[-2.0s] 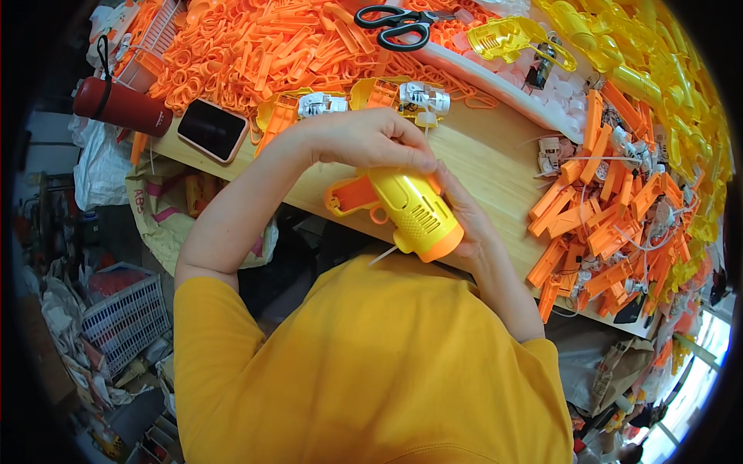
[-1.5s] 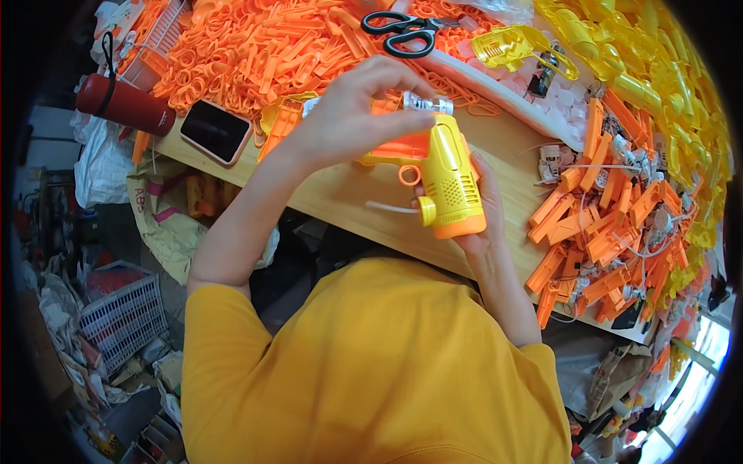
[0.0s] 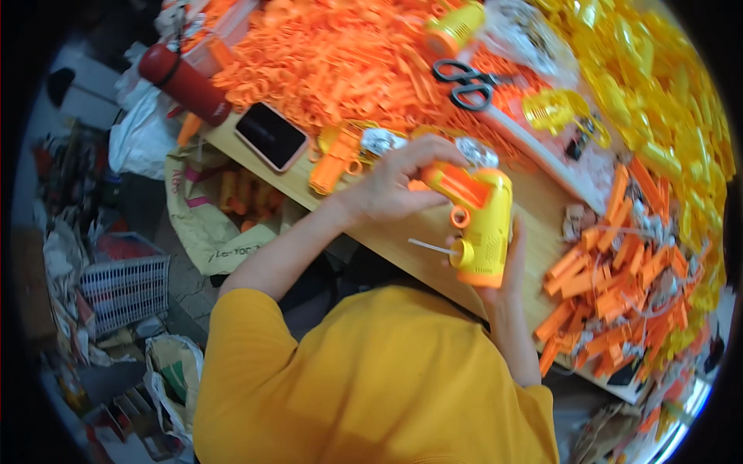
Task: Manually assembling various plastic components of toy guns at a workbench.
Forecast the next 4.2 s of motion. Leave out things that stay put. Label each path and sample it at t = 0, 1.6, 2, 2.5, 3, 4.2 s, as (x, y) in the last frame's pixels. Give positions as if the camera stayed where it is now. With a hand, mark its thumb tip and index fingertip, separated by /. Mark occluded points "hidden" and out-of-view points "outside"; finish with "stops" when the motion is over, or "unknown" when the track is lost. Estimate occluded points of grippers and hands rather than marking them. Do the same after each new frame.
yellow toy gun with orange nozzle: (481, 223) (530, 229) (543, 238) (538, 237) (538, 231) (547, 217)
small orange ring: hidden (437, 167) (480, 214) (494, 216) hidden hidden
small orange grip cap: (432, 174) (520, 160) (539, 170) (531, 166) (530, 157) (552, 137)
left hand: (442, 200)/(465, 163) (430, 153)/(445, 141) (477, 195)/(491, 198) (492, 211)/(495, 186) (507, 270)/(515, 219) (532, 274)/(545, 207)
right hand: (516, 213)/(470, 204) (562, 231)/(528, 206) (571, 240)/(543, 214) (570, 239)/(539, 213) (567, 231)/(535, 203) (573, 219)/(541, 187)

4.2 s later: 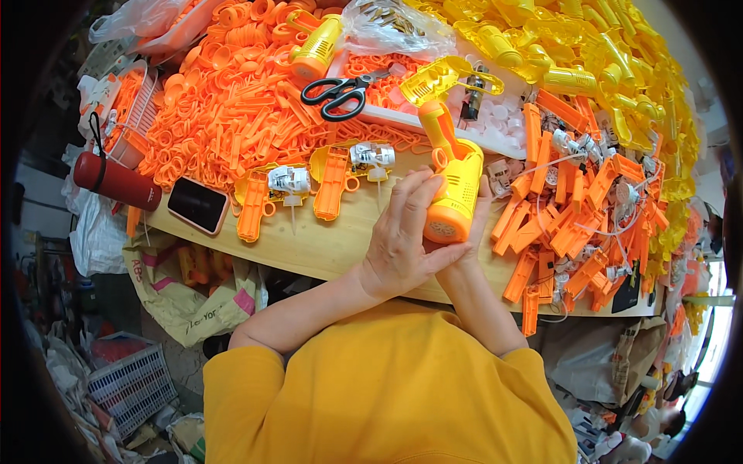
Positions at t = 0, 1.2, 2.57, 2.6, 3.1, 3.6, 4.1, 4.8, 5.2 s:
yellow toy gun with orange nozzle: (454, 186) (261, 11) hidden hidden hidden hidden hidden hidden hidden
toy gun half with white motor and orange grip: (351, 168) (351, 168) (353, 164) (355, 161) (413, 195) (412, 196) (397, 213) stops
yellow gun shell half: (441, 79) (441, 79) (441, 79) (441, 79) (444, 51) (394, 151) (401, 183) (404, 188) (406, 187)
left hand: (461, 244)/(438, 178) (269, 19)/(243, 29) (354, 195)/(355, 162) (355, 197)/(357, 163) (409, 213)/(408, 175) (396, 177)/(375, 129) (398, 204)/(395, 161) (400, 209)/(398, 168) (401, 209)/(400, 168)
right hand: (487, 176)/(443, 160) (398, 213)/(405, 189) (417, 188)/(423, 163) (430, 172)/(439, 148) (492, 92)/(497, 81) (380, 232)/(371, 224) (448, 223)/(452, 208) (449, 209)/(445, 202) (449, 209)/(443, 202)

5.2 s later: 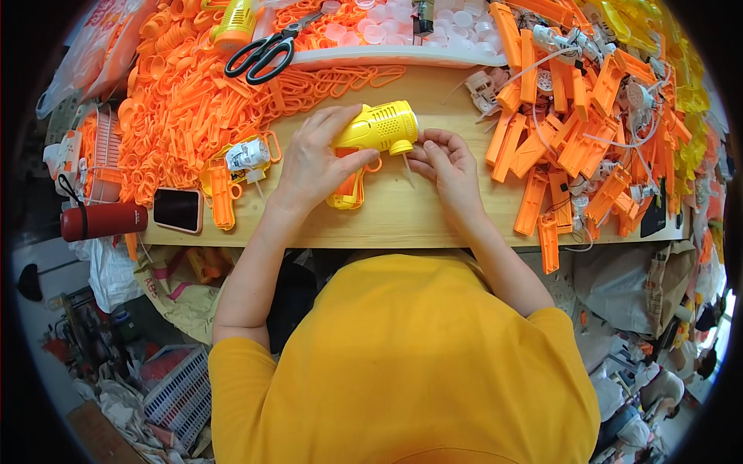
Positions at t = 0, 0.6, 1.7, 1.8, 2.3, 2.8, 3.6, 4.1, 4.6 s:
toy gun half with white motor and orange grip: (363, 160) (364, 161) (390, 164) (389, 163) (391, 156) (402, 159) (407, 164) (404, 162) (402, 142)
yellow gun shell half: (374, 128) (374, 129) (384, 157) (383, 157) (390, 169) (406, 177) (410, 178) (405, 175) (411, 134)
left hand: (371, 153)/(358, 109) (371, 155)/(358, 111) (377, 185)/(363, 138) (377, 185)/(362, 140) (381, 183)/(376, 152) (321, 136)/(364, 125) (357, 141)/(377, 127) (334, 127)/(372, 118) (332, 97)/(377, 98)
right hand: (429, 141)/(423, 134) (429, 140)/(422, 132) (377, 172)/(425, 120) (376, 174)/(424, 120) (390, 179)/(430, 124) (422, 197)/(465, 135) (424, 195)/(468, 138) (414, 204)/(470, 148) (452, 123)/(457, 108)

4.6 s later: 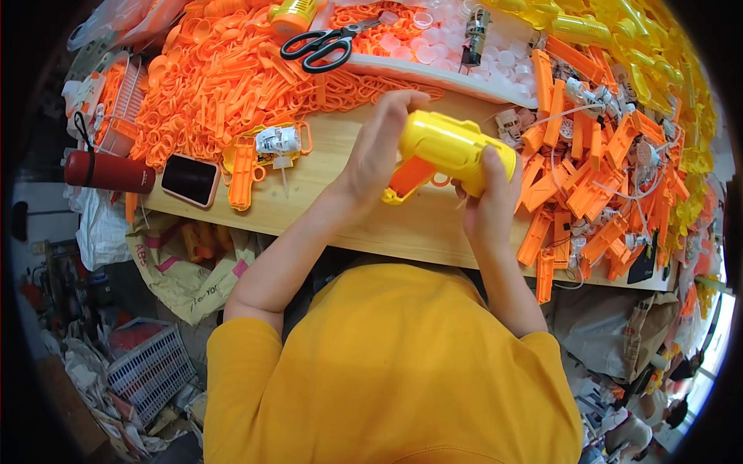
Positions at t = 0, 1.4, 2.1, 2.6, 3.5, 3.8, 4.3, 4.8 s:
toy gun half with white motor and orange grip: (443, 160) (452, 177) (444, 193) (453, 187) (439, 204) (429, 207) (438, 185) (453, 189)
yellow gun shell half: (448, 154) (460, 189) (448, 205) (462, 197) (452, 209) (442, 209) (445, 196) (459, 202)
left hand: (390, 103)/(424, 114) (401, 138)/(398, 97) (411, 176)/(419, 168) (430, 177)/(427, 183) (384, 99)/(399, 110) (367, 102)/(398, 141) (403, 139)/(407, 115) (395, 152)/(403, 128)
right hand: (486, 152)/(490, 139) (450, 187)/(451, 150) (451, 183)/(428, 176) (466, 184)/(442, 167) (463, 170)/(412, 184) (447, 180)/(392, 208) (437, 192)/(429, 167) (430, 213)/(471, 171)

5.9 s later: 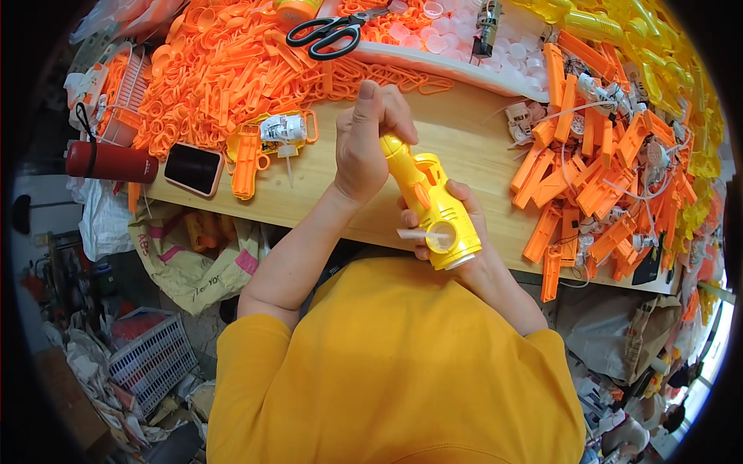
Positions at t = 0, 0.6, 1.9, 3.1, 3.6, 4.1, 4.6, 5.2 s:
toy gun half with white motor and orange grip: (432, 203) (413, 166) (430, 170) (451, 179) (486, 188) (446, 205) (424, 215) (415, 241)
yellow gun shell half: (446, 204) (422, 157) (438, 160) (458, 170) (495, 180) (453, 193) (429, 203) (423, 229)
wide orange nozzle ring: hidden hidden hidden (291, 87) (373, 170) (380, 139) (394, 181) (388, 225)
left hand: (363, 88)/(401, 144) (293, 82)/(345, 115) (400, 154)/(405, 130) (290, 63)/(284, 56) (382, 187)/(392, 161) (382, 165)/(383, 116) (391, 196)/(414, 159) (402, 204)/(437, 187)
right hand: (455, 175)/(404, 183) (442, 198)/(447, 164) (417, 193)/(438, 133) (441, 190)/(454, 147) (486, 185)/(492, 151) (439, 213)/(442, 160) (408, 235)/(404, 181) (405, 257)/(392, 203)

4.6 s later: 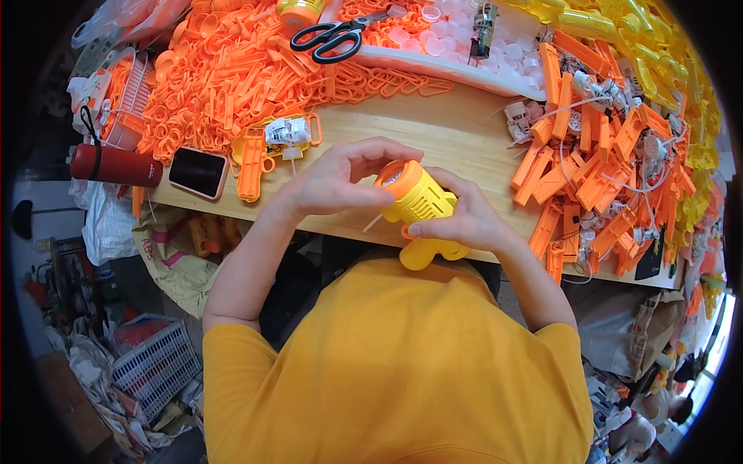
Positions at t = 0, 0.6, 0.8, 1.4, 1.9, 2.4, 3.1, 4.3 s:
toy gun half with white motor and orange grip: (427, 213) (419, 238) (417, 233) (403, 163) (432, 153) (400, 161) (381, 170) (373, 172)
yellow gun shell half: (432, 202) (427, 227) (426, 222) (423, 144) (437, 166) (408, 174) (388, 183) (380, 190)
wide orange nozzle ring: (398, 180) (393, 223) (393, 216) hidden hidden hidden hidden hidden
left hand: (396, 195)/(416, 158) (406, 201)/(439, 185) (407, 194)/(438, 181) (359, 91)/(389, 98) (242, 28)/(245, 28) (214, 20)/(210, 25) (417, 107)/(393, 123) (251, 13)/(250, 11)
right hand: (412, 233)/(407, 181) (410, 255)/(396, 203) (406, 254)/(395, 201) (437, 153)/(418, 122) (417, 183)/(445, 129) (388, 188)/(408, 136) (356, 182)/(374, 139) (362, 190)/(377, 147)

